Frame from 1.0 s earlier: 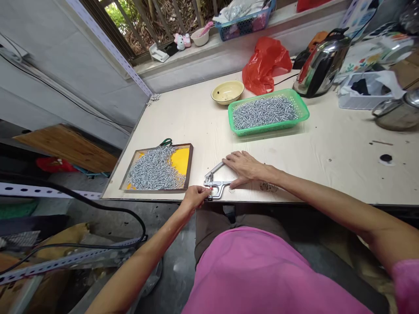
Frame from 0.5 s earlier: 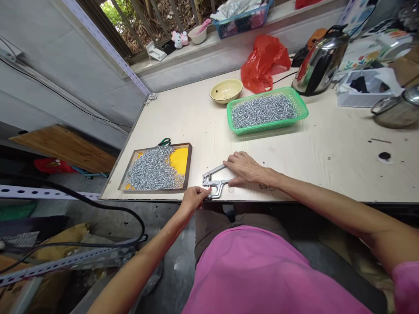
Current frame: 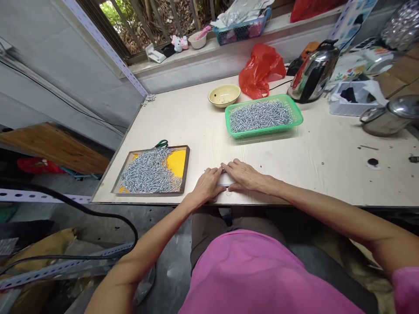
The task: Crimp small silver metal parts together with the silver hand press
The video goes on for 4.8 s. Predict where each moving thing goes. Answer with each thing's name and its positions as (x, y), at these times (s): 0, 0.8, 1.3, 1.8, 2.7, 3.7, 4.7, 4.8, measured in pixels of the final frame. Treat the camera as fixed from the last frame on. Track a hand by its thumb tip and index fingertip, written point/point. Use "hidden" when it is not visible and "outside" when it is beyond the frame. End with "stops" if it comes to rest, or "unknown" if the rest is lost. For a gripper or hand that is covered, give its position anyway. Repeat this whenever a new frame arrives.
silver hand press pliers: (223, 181) (225, 178) (214, 182) (218, 176) (214, 184) (217, 182) stops
left hand: (224, 187)/(224, 170) (227, 180)/(225, 174) (247, 198)/(245, 184) (246, 201)/(243, 189) (166, 171)/(169, 173) (211, 188)/(207, 193) (214, 195)/(206, 201) (213, 195)/(206, 200)
right hand: (229, 188)/(224, 169) (229, 179)/(230, 173) (229, 159)/(230, 160) (206, 194)/(210, 194) (242, 154)/(237, 149) (230, 186)/(229, 184) (230, 185)/(231, 184) (229, 188)/(227, 177)

